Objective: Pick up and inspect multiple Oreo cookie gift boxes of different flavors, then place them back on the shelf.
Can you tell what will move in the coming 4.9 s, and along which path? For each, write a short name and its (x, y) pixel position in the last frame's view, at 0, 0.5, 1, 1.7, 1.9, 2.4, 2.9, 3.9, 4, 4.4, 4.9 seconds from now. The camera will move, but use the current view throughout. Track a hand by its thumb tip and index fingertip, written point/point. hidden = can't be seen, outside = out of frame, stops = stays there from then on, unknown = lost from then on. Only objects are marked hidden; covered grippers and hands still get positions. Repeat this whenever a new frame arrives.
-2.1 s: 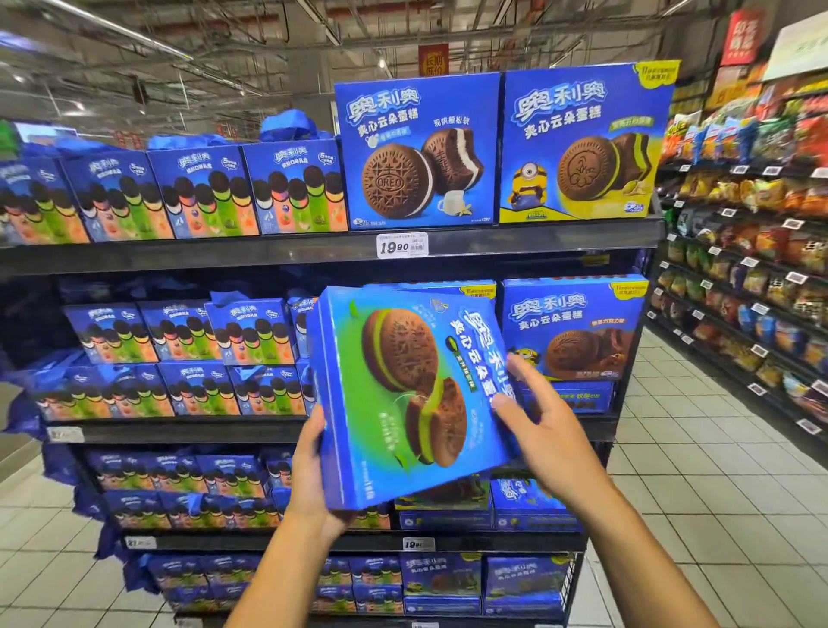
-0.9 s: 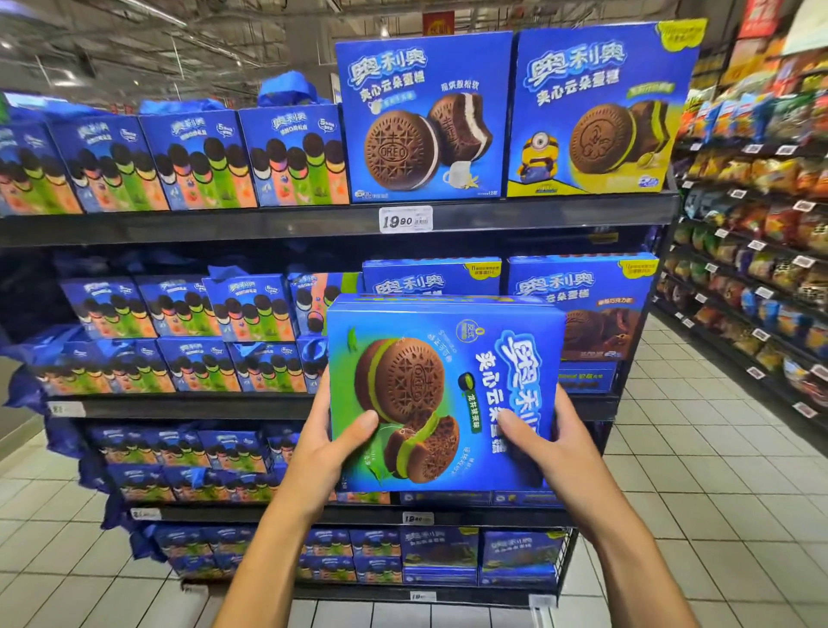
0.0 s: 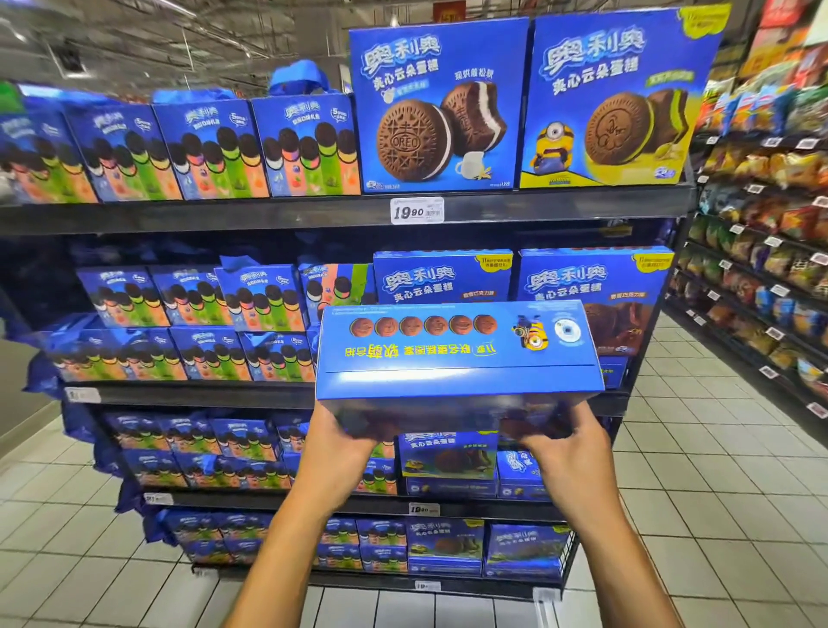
blue and green matcha Oreo cake box: (457, 366) (456, 374) (456, 366) (445, 379) (452, 373) (466, 384) (464, 374) (464, 357) (462, 352) (454, 357) (405, 375)
left hand: (387, 430)/(375, 390) (376, 430)/(380, 394) (382, 434)/(361, 397) (369, 359)/(375, 354) (339, 360)/(368, 362) (360, 370)/(383, 369) (361, 365)/(385, 368) (364, 358)/(381, 344) (360, 363)/(370, 349) (438, 353)/(434, 339) (312, 375)/(356, 360)
right hand: (508, 435)/(524, 394) (518, 441)/(518, 389) (504, 432)/(523, 384) (546, 364)/(517, 367) (548, 373)/(525, 371) (554, 342)/(531, 355) (553, 330)/(537, 342) (562, 335)/(528, 334) (558, 331)/(524, 327) (450, 369)/(472, 319) (497, 357)/(500, 320)

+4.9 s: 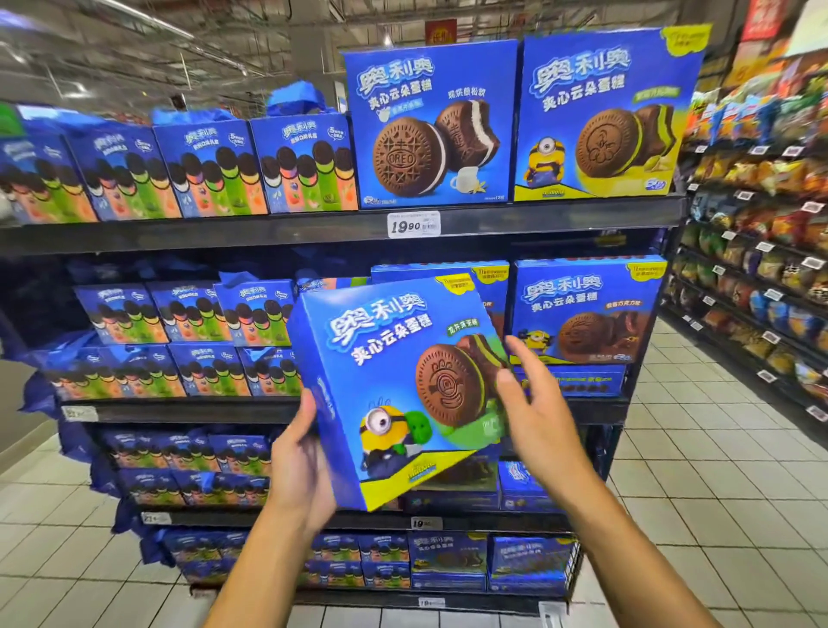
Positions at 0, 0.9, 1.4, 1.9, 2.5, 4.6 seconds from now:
blue and green matcha Oreo cake box: (405, 388) (447, 380) (449, 367) (496, 380) (504, 344) (412, 304)
left hand: (313, 391)/(356, 375) (418, 359)/(404, 326) (436, 384)/(406, 305) (485, 457)/(445, 326) (493, 473)/(461, 369) (381, 347)/(406, 354)
right hand: (496, 369)/(498, 332) (520, 396)/(496, 419) (519, 394)/(491, 409) (538, 355)/(518, 345) (537, 308)/(513, 303) (419, 247)/(413, 230)

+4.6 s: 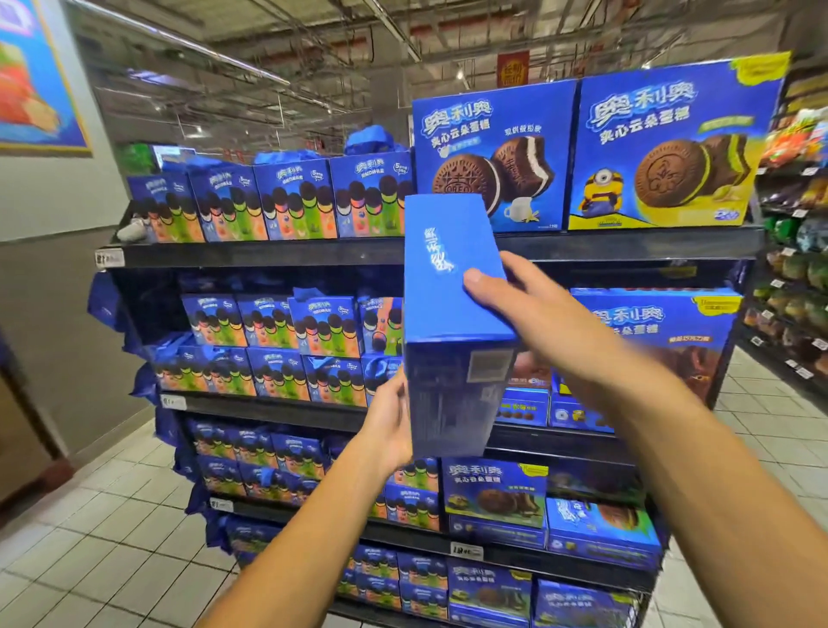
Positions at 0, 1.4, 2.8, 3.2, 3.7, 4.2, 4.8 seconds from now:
blue and green matcha Oreo cake box: (457, 324) (448, 337) (473, 331) (479, 358) (548, 472) (623, 551) (617, 531)
left hand: (427, 363)/(451, 371) (395, 288)/(410, 285) (374, 341)/(384, 317) (381, 366)/(389, 334) (469, 463)/(469, 427) (554, 558)/(551, 532) (558, 546)/(561, 527)
right hand: (461, 272)/(458, 257) (448, 427)/(490, 348) (577, 333)/(539, 329) (550, 378)/(555, 360) (616, 514)/(615, 498) (682, 608)/(677, 581) (667, 576)/(666, 542)

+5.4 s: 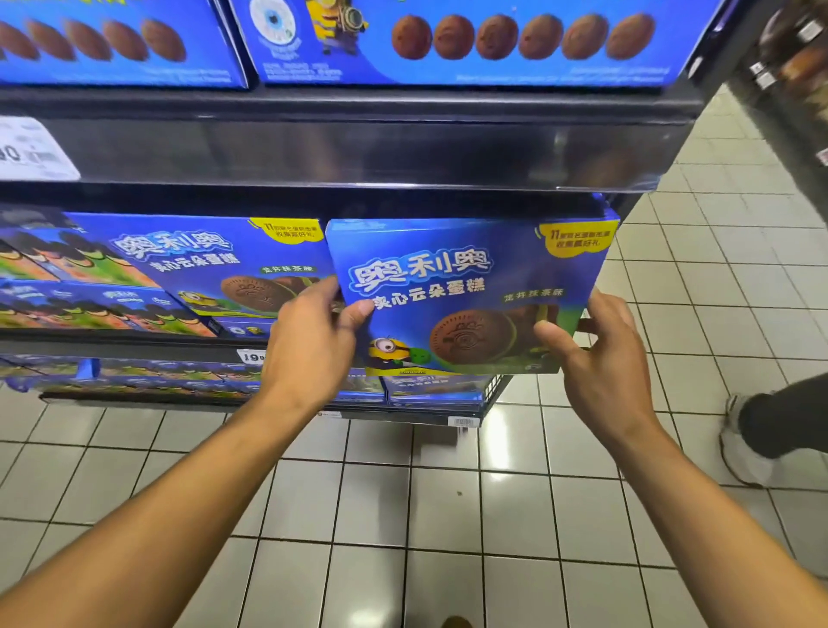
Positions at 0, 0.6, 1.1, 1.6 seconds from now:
blue and green matcha Oreo cake box: (468, 298) (469, 282) (464, 274) (461, 274)
left hand: (365, 299)/(364, 290) (388, 289)/(362, 273) (370, 288)/(357, 274) (352, 298)/(348, 281)
right hand: (543, 324)/(552, 288) (530, 307)/(564, 288) (527, 292)/(557, 279) (531, 295)/(556, 275)

